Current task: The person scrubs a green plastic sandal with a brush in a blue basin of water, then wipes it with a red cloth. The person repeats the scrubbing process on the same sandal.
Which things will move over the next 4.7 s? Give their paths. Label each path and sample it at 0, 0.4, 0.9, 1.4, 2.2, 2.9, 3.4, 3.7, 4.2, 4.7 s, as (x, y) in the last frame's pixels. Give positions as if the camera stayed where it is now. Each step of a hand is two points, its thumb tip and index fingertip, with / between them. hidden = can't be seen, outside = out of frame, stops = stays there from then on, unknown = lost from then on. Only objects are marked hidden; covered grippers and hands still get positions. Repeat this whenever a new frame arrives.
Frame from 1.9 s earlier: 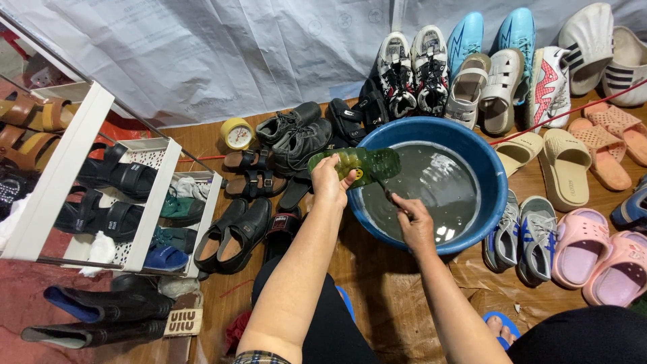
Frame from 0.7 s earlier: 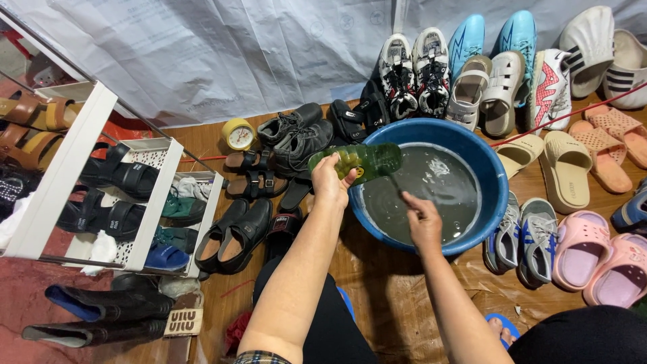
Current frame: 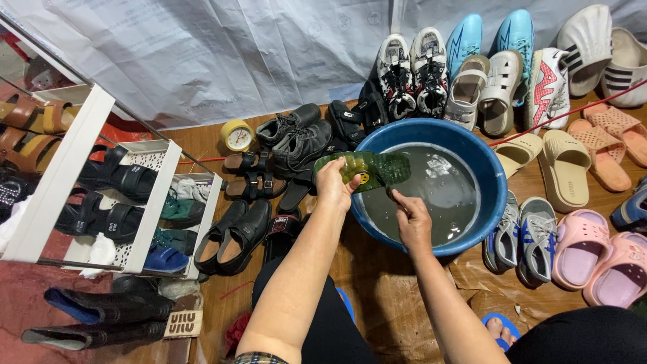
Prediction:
thin dark scrubbing brush: (388, 188) (395, 182) (413, 222) (395, 187) (413, 183) (392, 189) (413, 183) (392, 188) (411, 183) (415, 178)
right hand: (398, 209)/(393, 192) (405, 207)/(403, 190) (428, 226)/(427, 227) (401, 207)/(399, 190) (422, 207)/(420, 191) (402, 211)/(397, 192) (421, 207)/(418, 190) (402, 211)/(397, 194) (419, 205)/(415, 187) (425, 204)/(422, 189)

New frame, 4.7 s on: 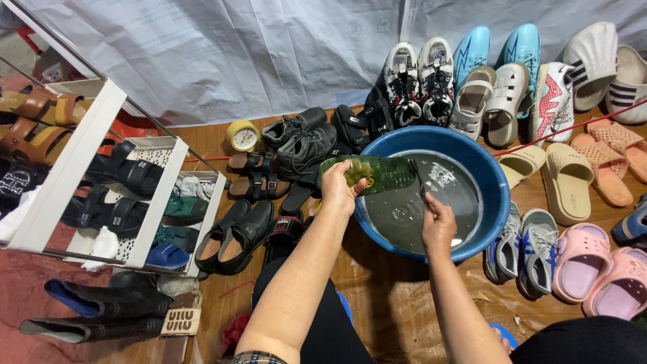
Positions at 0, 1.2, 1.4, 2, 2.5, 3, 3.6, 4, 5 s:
translucent green plastic sandal: (367, 174) (362, 172) (364, 170) (366, 175) (361, 170) (396, 169) (436, 168) (398, 189) (362, 165)
thin dark scrubbing brush: (419, 184) (428, 188) (434, 219) (405, 188) (425, 190) (470, 167) (428, 121) (405, 130) (404, 188)
left hand: (349, 161)/(350, 164) (343, 160)/(344, 161) (340, 158)/(342, 159) (349, 161)/(351, 163) (341, 158)/(341, 162) (359, 162)/(358, 166) (402, 178)/(388, 152) (396, 189)/(390, 168) (349, 150)/(337, 153)
right hand: (427, 211)/(426, 195) (436, 214)/(434, 198) (440, 225)/(441, 226) (414, 211)/(408, 190) (429, 212)/(430, 196) (445, 170)/(448, 177) (435, 156)/(441, 151) (409, 168)/(409, 148) (413, 199)/(407, 188)

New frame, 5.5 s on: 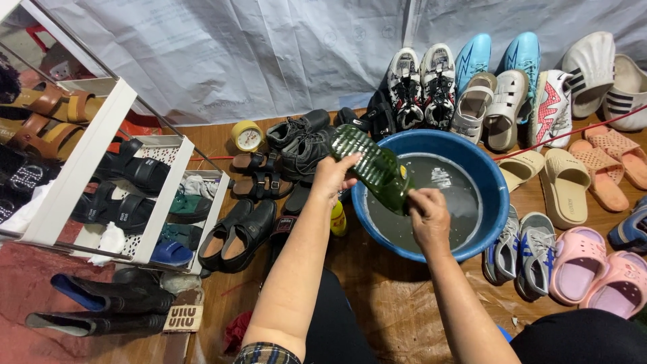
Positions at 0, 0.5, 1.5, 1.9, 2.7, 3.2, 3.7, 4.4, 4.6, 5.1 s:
translucent green plastic sandal: (371, 168) (366, 159) (367, 162) (371, 154) (371, 159) (292, 165) (281, 273) (286, 268) (278, 261) (278, 261)
thin dark scrubbing brush: (406, 195) (405, 193) (411, 192) (415, 198) (434, 206) (412, 195) (328, 252) (291, 249) (301, 256) (301, 256)
red cloth: (238, 331) (238, 331) (238, 331) (238, 331) (238, 331) (238, 331) (238, 331) (238, 331) (238, 331) (274, 331)
left hand: (362, 153)/(350, 156) (351, 148)/(341, 152) (353, 155)/(344, 161) (368, 152)/(355, 153) (364, 161)/(348, 149) (256, 167)/(259, 162) (265, 267)/(260, 276) (267, 264)/(257, 271) (276, 295)/(270, 291) (270, 327)/(263, 334)
right hand: (411, 204)/(408, 192) (415, 206)/(409, 193) (421, 207)/(416, 192) (430, 216)/(428, 206) (449, 222)/(446, 216) (426, 219)/(427, 209) (337, 256)/(335, 254) (311, 261)/(303, 245) (328, 271)/(322, 260) (375, 311)/(375, 303)

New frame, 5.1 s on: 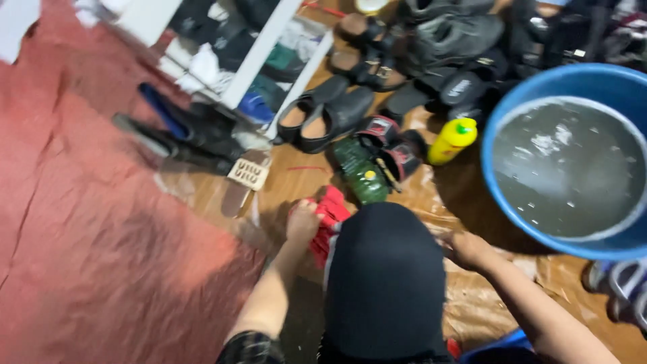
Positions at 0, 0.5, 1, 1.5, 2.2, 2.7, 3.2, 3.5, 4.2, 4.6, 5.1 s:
red cloth: (327, 222) (432, 229) (435, 200) (428, 193) (427, 208) (407, 175) (410, 223) (420, 192) (433, 190) (418, 219) (488, 272)
yellow soap bottle with green cap: (452, 141) (452, 141) (452, 141) (451, 123) (427, 82) (399, 82) (431, 102) stops
left hand: (323, 217)/(315, 220) (410, 203)/(400, 194) (403, 215)/(410, 207) (456, 139)/(448, 105) (435, 93)/(418, 62) (409, 91)/(383, 68) (436, 117)/(428, 86) (429, 124)/(420, 91) (400, 175)/(409, 147) (391, 187)/(399, 166) (387, 100)/(383, 81)
right hand: (437, 255)/(439, 248) (457, 227)/(456, 213) (417, 216)/(444, 183) (445, 193)/(452, 170) (436, 208)/(427, 188) (410, 137)/(410, 126) (441, 221)/(439, 206) (449, 178)/(447, 141) (453, 174)/(448, 150) (428, 232)/(424, 214) (478, 260)/(496, 248)

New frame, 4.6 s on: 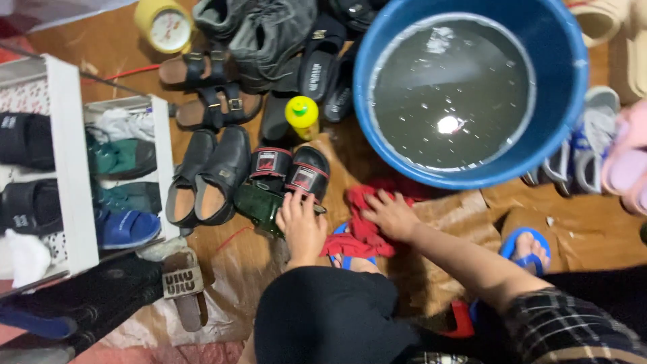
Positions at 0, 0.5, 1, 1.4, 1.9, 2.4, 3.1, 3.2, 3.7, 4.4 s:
red cloth: (366, 222) (452, 225) (446, 252) (412, 258) (422, 249) (430, 250) outside outside (271, 318) (304, 309)
left hand: (320, 219)/(313, 197) (222, 222)/(198, 212) (372, 323)/(361, 292) (334, 319)/(317, 288) (303, 342)/(290, 319) outside/(383, 271) outside/(242, 344) outside/(232, 330) (265, 318)/(261, 296) (279, 218)/(266, 209)
right hand: (382, 229)/(367, 214) (438, 221)/(446, 199) (436, 223)/(435, 199) (388, 241)/(383, 214) (418, 239)/(406, 230) (449, 208)/(430, 191) (522, 99)/(495, 94) (516, 84)/(497, 88) (518, 145)/(495, 115) (481, 181)/(468, 160)

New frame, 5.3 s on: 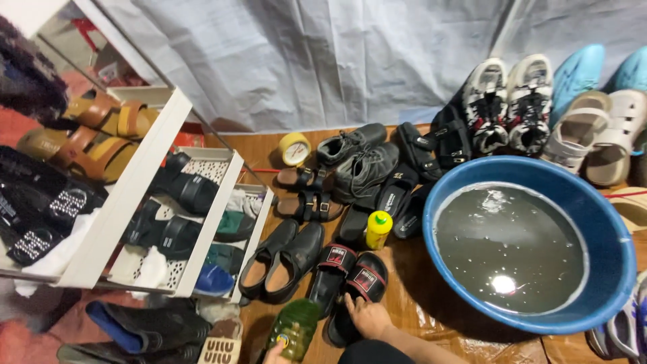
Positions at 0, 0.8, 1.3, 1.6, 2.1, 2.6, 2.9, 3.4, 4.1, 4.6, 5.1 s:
translucent green plastic sandal: (292, 332) (488, 233) (451, 185) (461, 193) (455, 196) (462, 197) (460, 197) (479, 204) (483, 211) (471, 201) (459, 199)
thin dark scrubbing brush: hidden (515, 256) (579, 236) (554, 223) (525, 222) (559, 230) (548, 229) (558, 234) (545, 226) (543, 229) (531, 234)
left hand: (283, 330)/(306, 338) (484, 195)/(509, 203) (487, 223)/(485, 197) (494, 229)/(490, 216) (493, 228)/(491, 222) (494, 227)/(494, 217) (491, 228)/(491, 218) (504, 233)/(505, 221) (520, 225)/(504, 219) (501, 212)/(489, 208) (493, 203)/(478, 195)
right hand: (359, 309)/(346, 293) (532, 270)/(528, 275) (595, 273)/(583, 256) (582, 260)/(573, 236) (548, 252)/(547, 236) (563, 255)/(562, 239) (557, 255)/(557, 241) (558, 257)/(560, 243) (549, 257)/(553, 243) (545, 255)/(552, 240) (530, 264)/(535, 251)

